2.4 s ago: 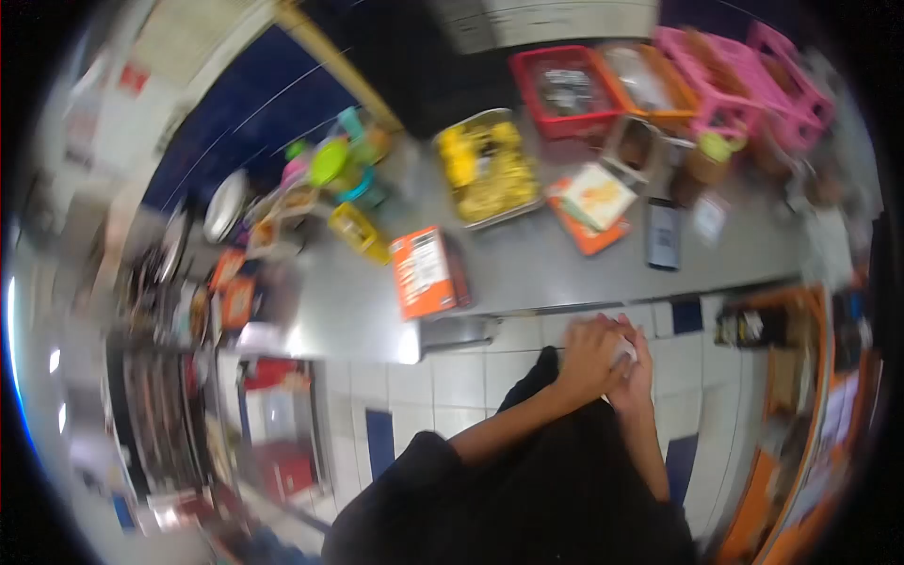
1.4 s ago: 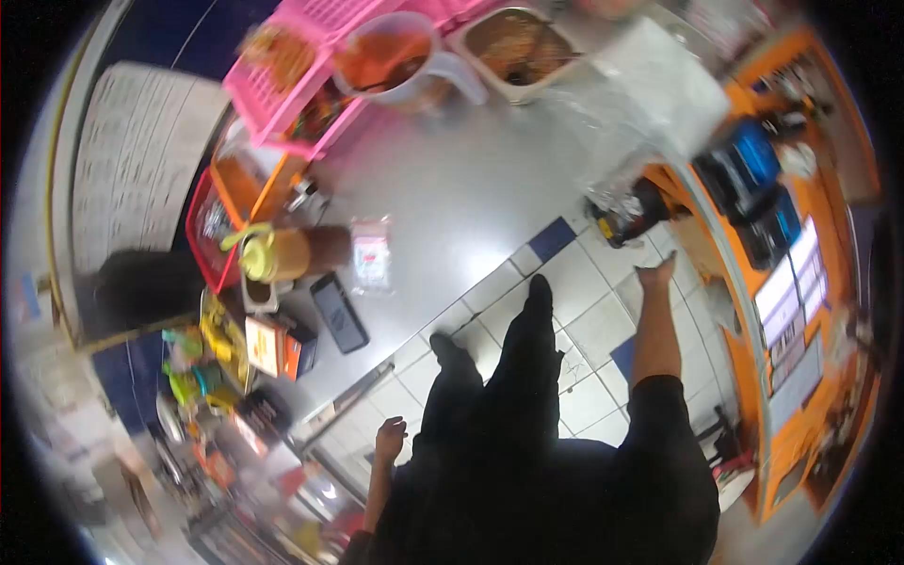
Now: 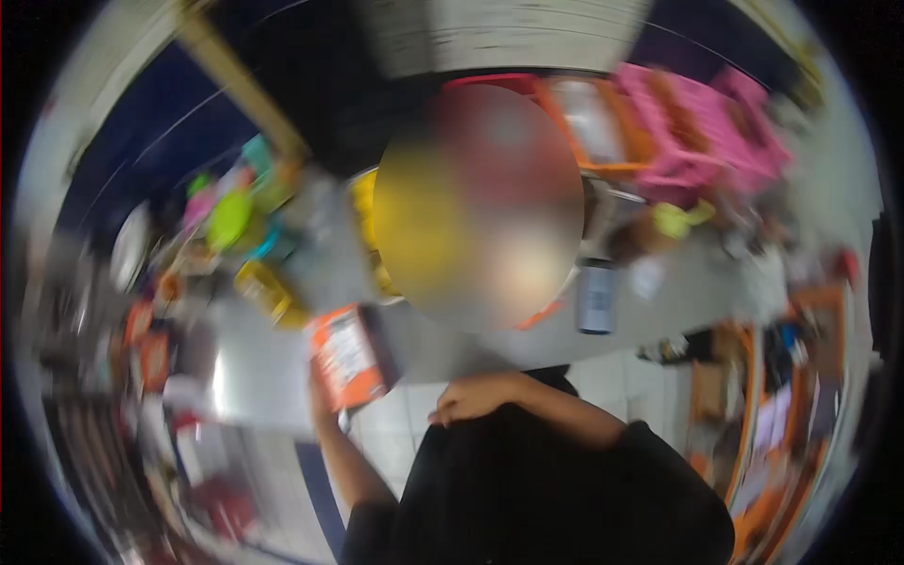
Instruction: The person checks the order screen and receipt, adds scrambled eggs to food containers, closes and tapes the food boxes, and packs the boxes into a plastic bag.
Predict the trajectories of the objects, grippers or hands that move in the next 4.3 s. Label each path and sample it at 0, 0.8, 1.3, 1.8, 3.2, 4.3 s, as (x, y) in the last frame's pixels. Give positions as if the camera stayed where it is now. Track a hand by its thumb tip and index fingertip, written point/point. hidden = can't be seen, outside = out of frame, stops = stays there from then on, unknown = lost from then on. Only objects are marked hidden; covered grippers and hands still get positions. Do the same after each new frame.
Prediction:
clear plastic bag: hidden (760, 285) (759, 284) (760, 290) (645, 322) (483, 434)
left hand: (314, 360)/(327, 349) (526, 414)/(513, 411) (555, 397)/(546, 394) (542, 423)/(537, 418) (636, 391)/(636, 375) (475, 494)/(474, 490)
right hand: (435, 421)/(448, 425) (771, 291)/(772, 291) (770, 293)/(772, 295) (785, 282)/(787, 281) (732, 313)/(692, 301) (571, 461)/(527, 466)

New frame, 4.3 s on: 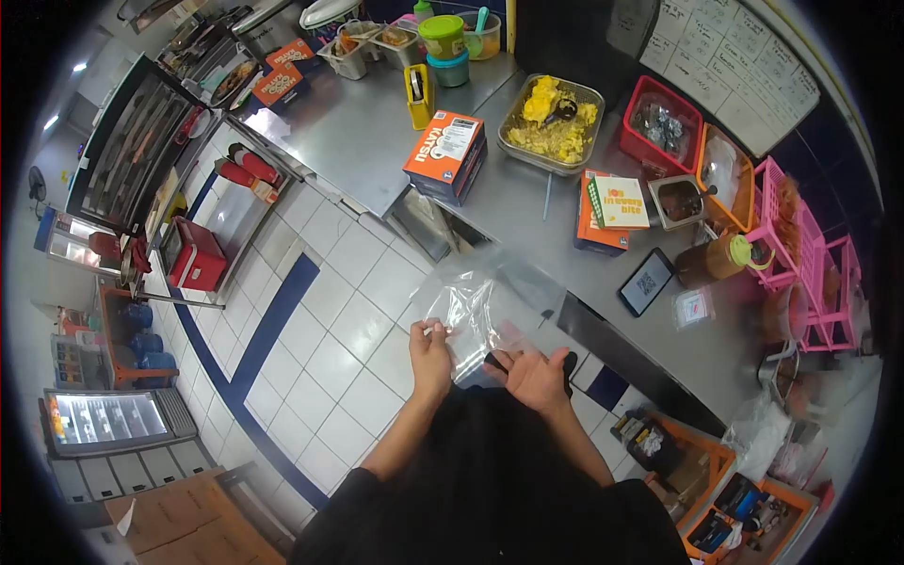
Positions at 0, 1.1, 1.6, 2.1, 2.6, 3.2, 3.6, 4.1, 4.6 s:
orange katsu box with receipt: (445, 150) (445, 150) (445, 150) (445, 150) (445, 150) (445, 150) (445, 150) (390, 153) (355, 122)
clear plastic bag: (477, 308) (472, 311) (418, 270) (297, 198) (278, 173) (285, 177) (290, 175) (283, 234) (274, 221)
left hand: (437, 321)/(437, 320) (413, 324)/(407, 334) (361, 323)/(361, 336) (270, 221)/(267, 203) (254, 189)/(254, 174) (233, 208)/(217, 194) (271, 192)/(265, 179) (251, 235)/(249, 243) (236, 226)/(236, 218)
right hand: (553, 337)/(509, 317) (526, 316)/(523, 287) (485, 230)/(474, 216) (342, 178)/(338, 172) (327, 163)/(328, 157) (347, 137)/(357, 124) (295, 172)/(286, 151) (360, 152)/(374, 115) (304, 190)/(299, 175)

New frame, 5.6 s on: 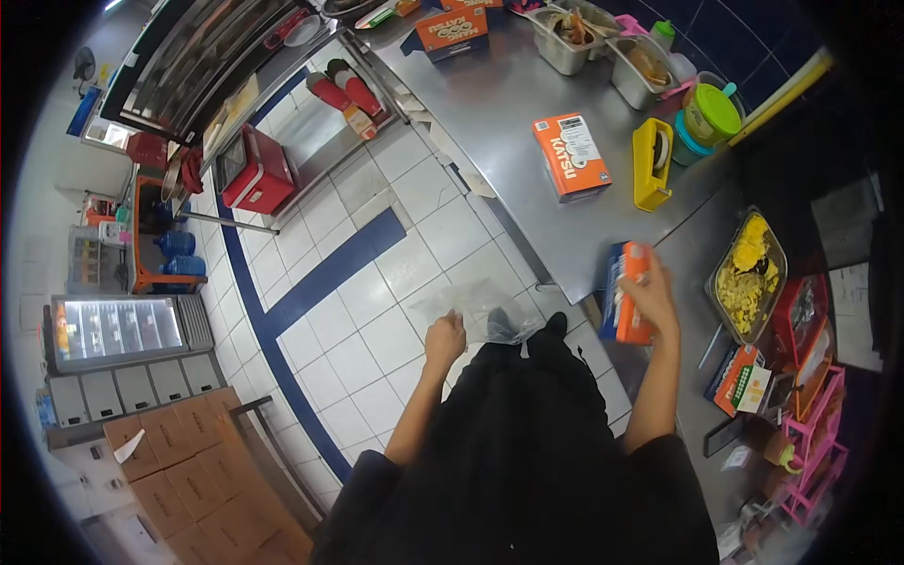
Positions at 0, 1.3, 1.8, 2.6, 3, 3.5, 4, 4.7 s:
orange katsu box with receipt: (571, 155) (571, 155) (571, 155) (667, 230) (647, 317) (662, 291) (662, 255) (662, 255)
orange and blue katsu box: (629, 292) (669, 310) (688, 291) (745, 291) hidden hidden hidden hidden
clear plastic bag: (483, 311) (647, 344) (647, 316) (687, 313) (652, 299) (655, 285) (645, 268) (673, 265)
left hand: (461, 313)/(455, 313) (626, 389)/(649, 353) (577, 148)/(521, 148) (742, 232)/(693, 151) (662, 342)/(707, 305) (683, 294)/(654, 271) (694, 301)/(691, 285) (747, 288)/(744, 283)
right hand: (621, 285)/(646, 244) (684, 310)/(702, 329) (696, 327)/(708, 303) (756, 314)/(786, 291) (759, 307)/(766, 277) (784, 296)/(786, 269) (814, 320)/(813, 305) (819, 362)/(821, 367)

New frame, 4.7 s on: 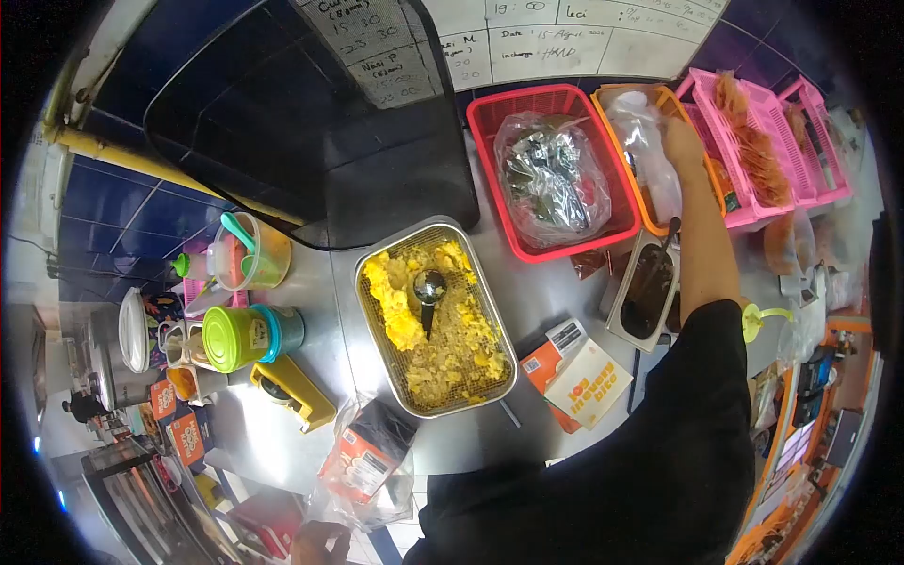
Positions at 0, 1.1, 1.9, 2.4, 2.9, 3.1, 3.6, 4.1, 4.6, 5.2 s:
orange katsu box with receipt: (364, 455) (364, 455) (364, 455) (364, 455) (364, 455) (364, 455) (364, 455) (364, 455) (364, 455) (347, 468)
clear plastic bag: (359, 477) (354, 479) (354, 479) (354, 479) (354, 479) (358, 480) (333, 469) (356, 472) (350, 475) (360, 443)
bunch of wrapped clear plastic spoons: (650, 148) (427, 451) (475, 494) (463, 512) outside outside hidden hidden hidden hidden
left hand: (341, 538)/(340, 530) (428, 484)/(438, 453) (460, 482)/(457, 494) (460, 503)/(456, 494) outside outside/(246, 558) (402, 450)/(409, 444) (362, 518)/(354, 504) (299, 556)/(286, 553) (334, 456)/(335, 440)
right hand: (657, 128)/(666, 125) (479, 495)/(447, 475) (670, 112)/(671, 106) (730, 107)/(731, 99) outside (347, 510)/(319, 506) (337, 550)/(306, 516) (367, 536)/(353, 492) (304, 536)/(267, 508) (362, 509)/(332, 460)

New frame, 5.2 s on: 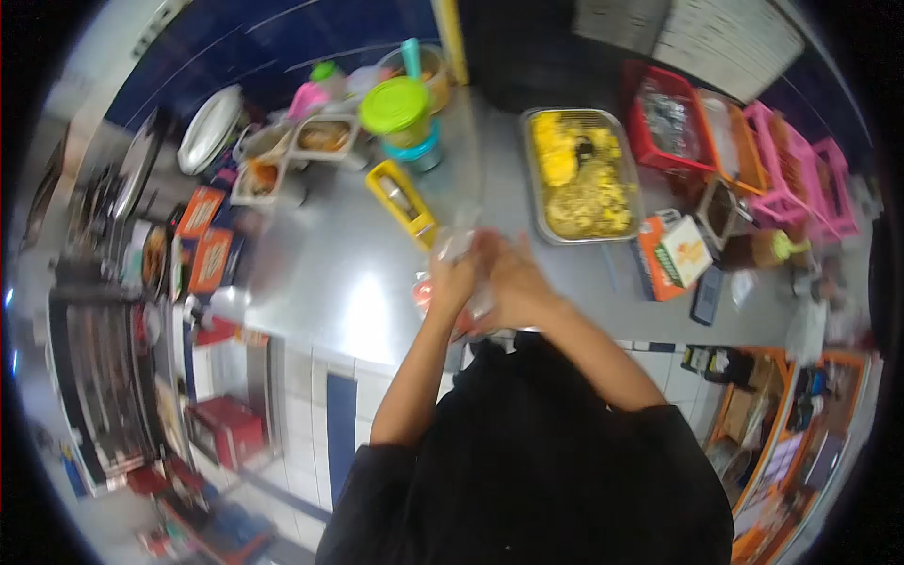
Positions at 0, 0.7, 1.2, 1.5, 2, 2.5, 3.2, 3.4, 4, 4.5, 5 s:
orange katsu box with receipt: (459, 282) (553, 332) (790, 352) (789, 322) stops
orange and blue katsu box: hidden (509, 388) (778, 347) (778, 322) stops
small white box with orange lettering: (684, 251) (684, 251) (684, 251) (684, 251) (691, 312) (700, 259) (693, 282) stops
clear plastic bag: (463, 275) (538, 342) (781, 354) (787, 325) (797, 328) stops
clear plastic bag: hidden hidden hidden hidden hidden hidden (820, 324) (819, 323) (815, 328) (799, 367) (753, 442)
left hand: (474, 244)/(469, 238) (438, 419)/(457, 404) (596, 344)/(592, 340) (697, 285)/(679, 265) (696, 341)/(705, 281) (707, 283)/(710, 231) (701, 275)/(684, 256) (720, 303)/(698, 296) (789, 314)/(785, 307) (820, 344)/(818, 338) (773, 461)/(774, 447)
right hand: (476, 322)/(477, 244) (605, 299)/(576, 305) (810, 359)/(812, 356) (805, 318)/(803, 334) (737, 285)/(735, 274) (755, 282)/(740, 276) (815, 333)/(814, 331) (811, 326)/(808, 330) (808, 332)/(809, 333) (850, 323)/(851, 318) (765, 433)/(761, 417)

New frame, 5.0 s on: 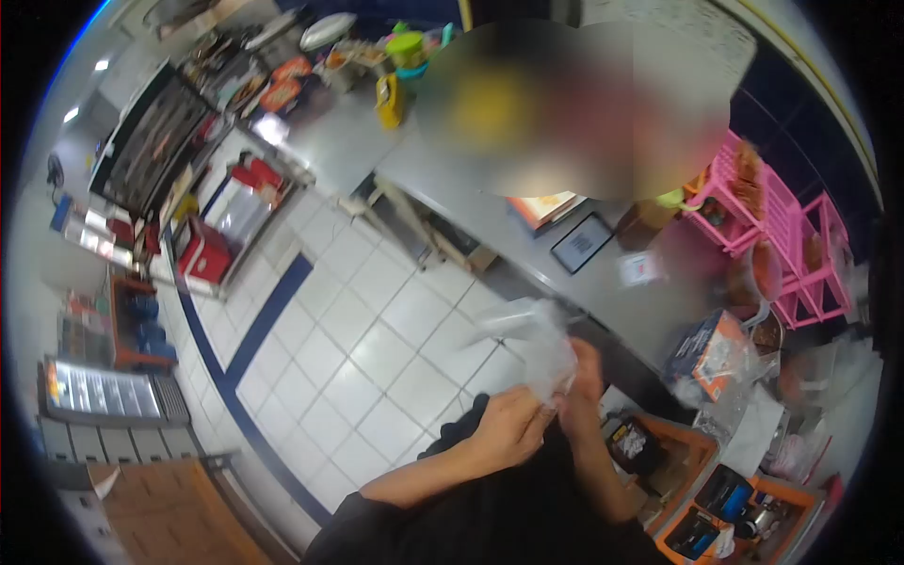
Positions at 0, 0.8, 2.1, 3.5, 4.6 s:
orange katsu box with receipt: (544, 216) (544, 216) (544, 216) (544, 216) (436, 218)
clear plastic bag: (525, 343) (359, 395) (417, 222) (374, 209) (406, 184)
left hand: (554, 404)/(565, 383) (285, 396)/(303, 389) (369, 208)/(363, 210) (345, 203)/(349, 197) (345, 208)/(356, 196)
right hand: (565, 369)/(567, 345) (467, 379)/(470, 382) (460, 240)/(460, 245) (466, 148)/(484, 138) (421, 177)/(448, 178)

